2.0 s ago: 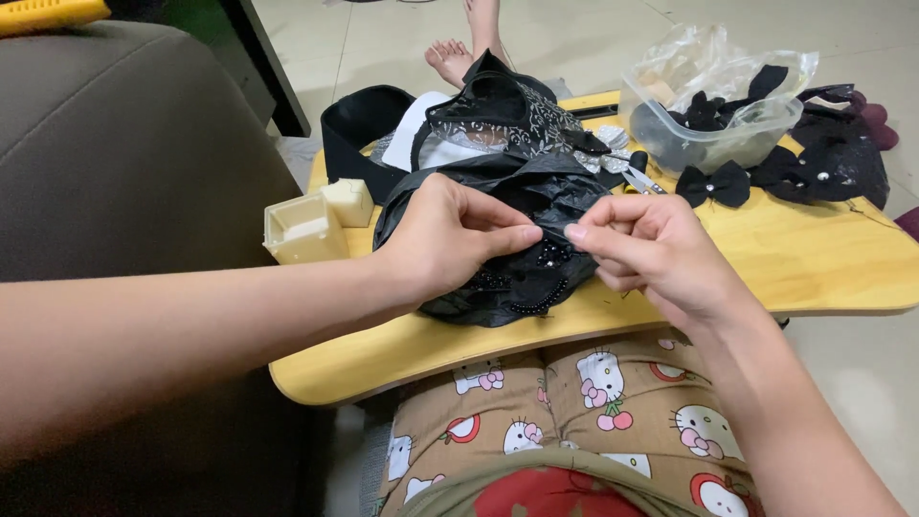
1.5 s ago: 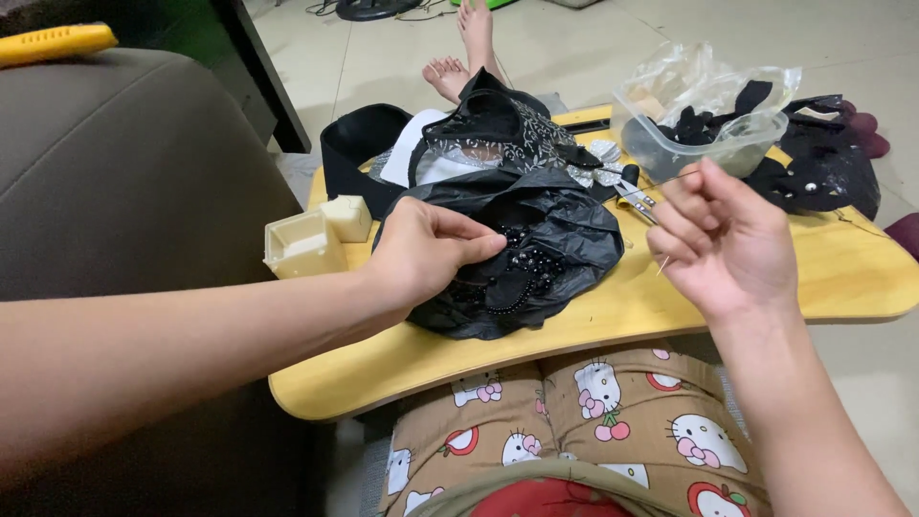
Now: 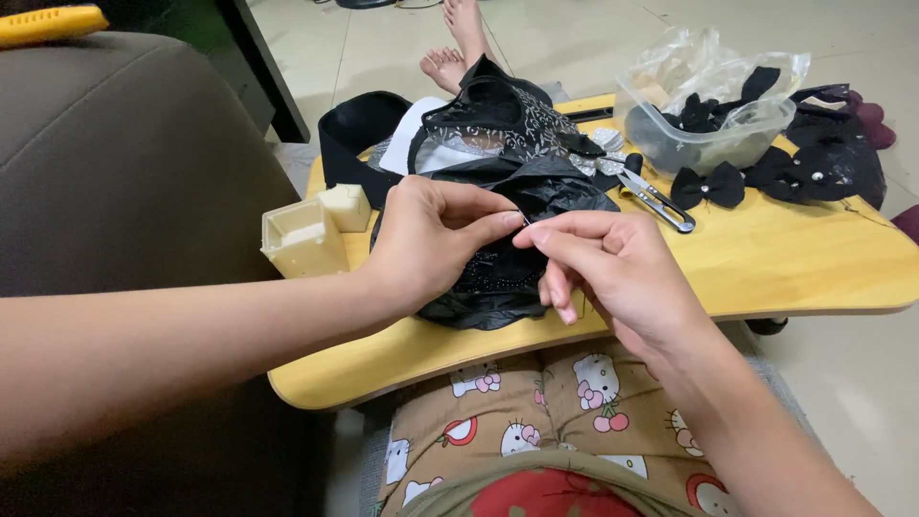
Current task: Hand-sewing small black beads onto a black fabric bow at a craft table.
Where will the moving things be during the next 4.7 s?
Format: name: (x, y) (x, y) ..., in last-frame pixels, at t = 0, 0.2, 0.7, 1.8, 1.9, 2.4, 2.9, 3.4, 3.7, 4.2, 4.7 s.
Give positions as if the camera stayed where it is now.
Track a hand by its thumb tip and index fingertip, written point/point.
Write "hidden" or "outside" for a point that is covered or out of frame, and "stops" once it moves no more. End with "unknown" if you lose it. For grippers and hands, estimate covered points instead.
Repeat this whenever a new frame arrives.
black fabric bow with beaded edge: (492, 263) (492, 263) (492, 263) (492, 263) (492, 263) (494, 274) (496, 284) (490, 263) (488, 252) (491, 232) (496, 234)
sewing needle with black thread: (526, 221) (527, 223) (526, 224) (520, 225) (518, 217) (533, 221) (620, 203) (705, 185) (682, 180) (667, 188) (661, 186)
left hand: (507, 222)/(513, 219) (509, 226)/(514, 221) (507, 228)/(512, 221) (506, 226)/(508, 218) (505, 226)/(508, 218) (523, 265)/(537, 259) (510, 261)/(514, 259) (501, 261)/(512, 246) (502, 240)/(513, 236) (518, 225)/(525, 227) (525, 233)/(529, 235)
right hand: (542, 236)/(518, 247) (543, 238)/(520, 248) (543, 240)/(519, 249) (532, 236)/(518, 246) (532, 232)/(519, 245) (539, 229)/(526, 241) (727, 144)/(710, 160) (724, 158)/(710, 179) (700, 169)/(688, 191) (686, 176)/(675, 195) (676, 175)/(662, 192)

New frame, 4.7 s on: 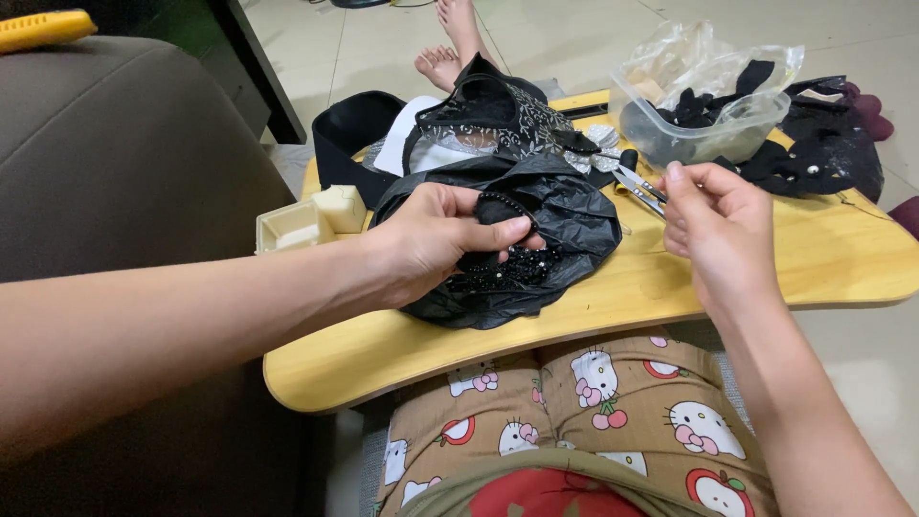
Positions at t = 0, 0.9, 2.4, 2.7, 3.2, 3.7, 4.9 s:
black fabric bow with beaded edge: (492, 233) (508, 248) (507, 247) (506, 248) (509, 249) (509, 249) (500, 249)
sewing needle with black thread: (659, 182) (550, 238) (544, 235) (544, 236) (547, 236) (547, 237) (538, 242)
left hand: (522, 231)/(526, 233) (532, 254)/(539, 252) (528, 247)/(540, 248) (530, 248)/(541, 251) (531, 250)/(544, 248) (531, 251)/(543, 248) (521, 251)/(534, 255)
right hand: (675, 171)/(661, 188) (566, 240)/(564, 238) (556, 245)/(551, 235) (560, 243)/(555, 236) (561, 239)/(558, 234) (560, 241)/(557, 236) (552, 252)/(548, 244)

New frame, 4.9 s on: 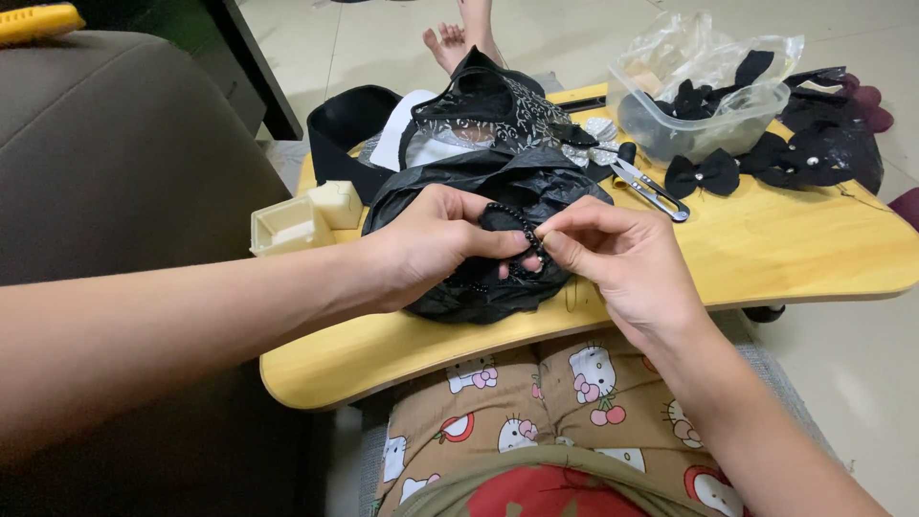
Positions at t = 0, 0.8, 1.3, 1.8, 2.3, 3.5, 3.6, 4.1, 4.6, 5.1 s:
black fabric bow with beaded edge: (495, 244) (500, 244) (491, 238) (490, 256) (491, 256) (478, 260) (478, 261) (485, 269) stops
sewing needle with black thread: (534, 237) (538, 234) (534, 236) (531, 242) (524, 250) (655, 204) (603, 210) (537, 258) (536, 262) (539, 267)
left hand: (516, 246)/(530, 249) (536, 240)/(530, 243) (523, 235)/(520, 237) (529, 258)/(523, 266) (519, 265)/(516, 272) (501, 264)/(508, 273) (505, 267)/(508, 275) (512, 273)/(512, 283) stops
right hand: (547, 247)/(543, 238) (539, 238)/(541, 226) (536, 238)/(537, 234) (540, 242)/(539, 230) (530, 252)/(530, 250) (672, 181)/(668, 175) (614, 208)/(608, 202) (556, 246)/(549, 246) (554, 249)/(546, 251) (552, 256)/(548, 258)

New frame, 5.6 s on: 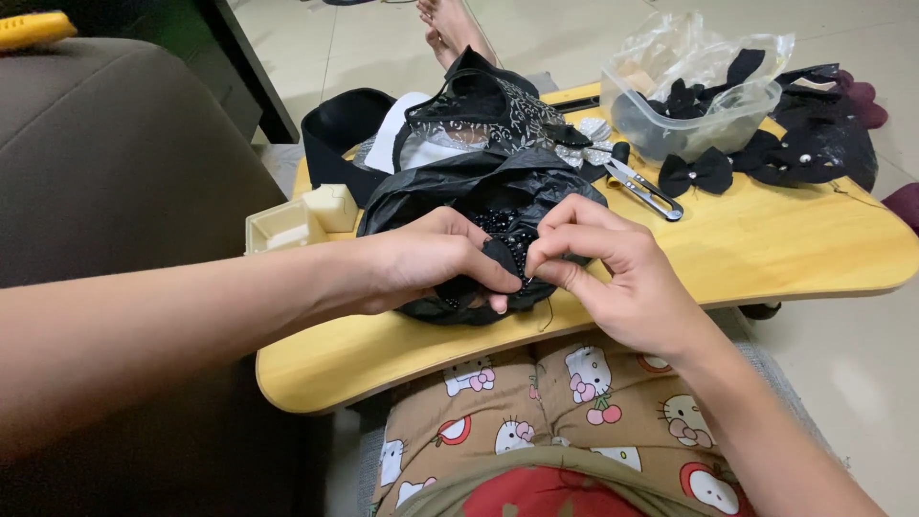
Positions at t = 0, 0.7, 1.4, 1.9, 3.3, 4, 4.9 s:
black fabric bow with beaded edge: (485, 273) (480, 279) (475, 252) (496, 277) (490, 262) (493, 261) (485, 265)
sewing needle with black thread: (527, 280) (517, 291) (518, 269) (518, 256) hidden (501, 258) (579, 223)
left hand: (507, 284)/(502, 292) (502, 292)/(488, 299) (498, 255)/(505, 260) (500, 257)/(509, 249) (492, 240)/(498, 238) (499, 246)/(493, 227) (498, 234)/(495, 234)
right hand: (541, 272)/(531, 274) (539, 282)/(522, 283) (545, 253)/(543, 247) (535, 261)/(535, 252) (717, 180)/(743, 156) (508, 268)/(504, 287) (581, 224)/(573, 246)

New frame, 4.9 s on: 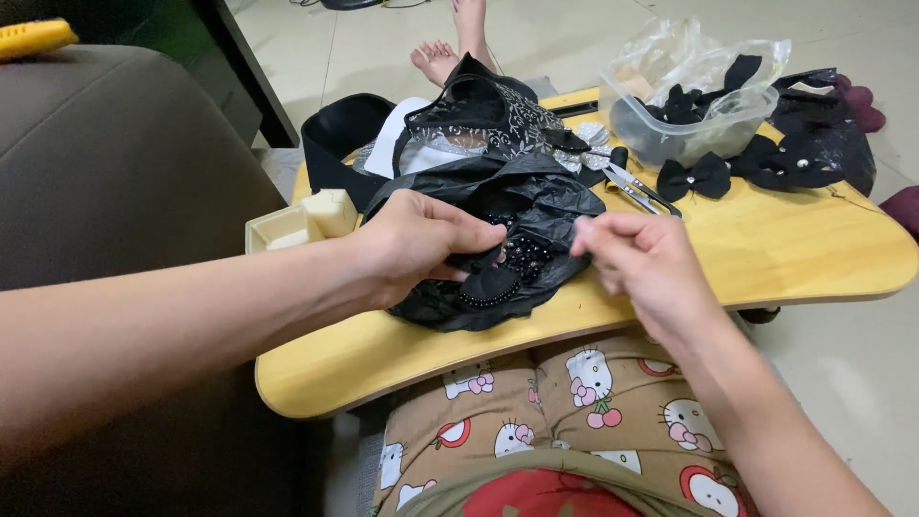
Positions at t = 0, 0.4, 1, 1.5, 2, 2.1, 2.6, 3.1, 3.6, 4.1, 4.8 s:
black fabric bow with beaded edge: (484, 269) (506, 275) (543, 262) (568, 251) (578, 244) (577, 245) (540, 276) (531, 277) (499, 274) (485, 269) (470, 275)
sewing needle with black thread: (577, 227) (556, 237) hidden hidden hidden hidden hidden hidden (572, 236) (614, 223) hidden
left hand: (496, 238)/(494, 237) (503, 243)/(502, 232) (517, 247)/(513, 243) (504, 226)/(507, 240) (376, 193)/(366, 181) (346, 210)/(338, 215) (521, 248)/(516, 261) (513, 318)/(506, 258) (504, 259)/(504, 245) (494, 256)/(494, 246) (477, 257)/(483, 260)
right hand: (578, 227)/(571, 249) (574, 219)/(558, 236) (560, 233)/(554, 238) (579, 225)/(570, 226) (589, 222)/(584, 225) (590, 222)/(581, 225) (546, 244)/(539, 247) (544, 250)/(544, 255) (581, 241)/(576, 246) (613, 222)/(612, 251) (728, 173)/(717, 195)

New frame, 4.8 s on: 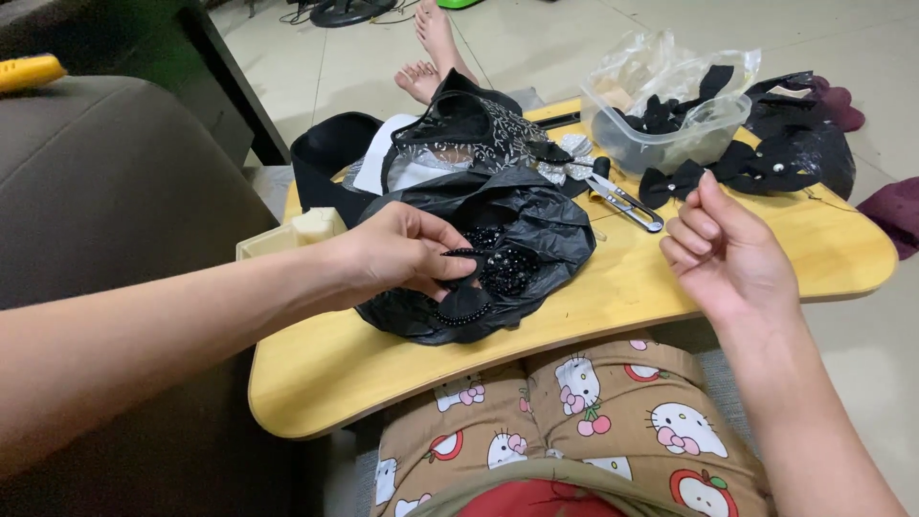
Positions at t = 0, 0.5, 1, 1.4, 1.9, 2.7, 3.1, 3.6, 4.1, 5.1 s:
black fabric bow with beaded edge: (462, 286) (465, 296) (481, 288) (495, 276) (492, 299) (499, 305) (499, 299) (508, 285) (499, 277) (503, 290)
left hand: (468, 268)/(474, 270) (469, 279)/(476, 278) (477, 273)/(479, 266) (483, 265)/(479, 246) (492, 251)/(482, 271) (487, 273)/(481, 280) (484, 264)/(482, 280) (487, 266)/(481, 274) (503, 266)/(496, 250) (498, 250)/(505, 254)
right hand: (713, 178)/(703, 200) (738, 173)/(721, 186) (719, 172)/(691, 196) (503, 258)/(501, 266) (496, 283)/(501, 289) (496, 294)/(502, 294) (507, 280)/(508, 282) (515, 264)/(518, 271) (507, 260)/(508, 268) (544, 237)/(533, 257)

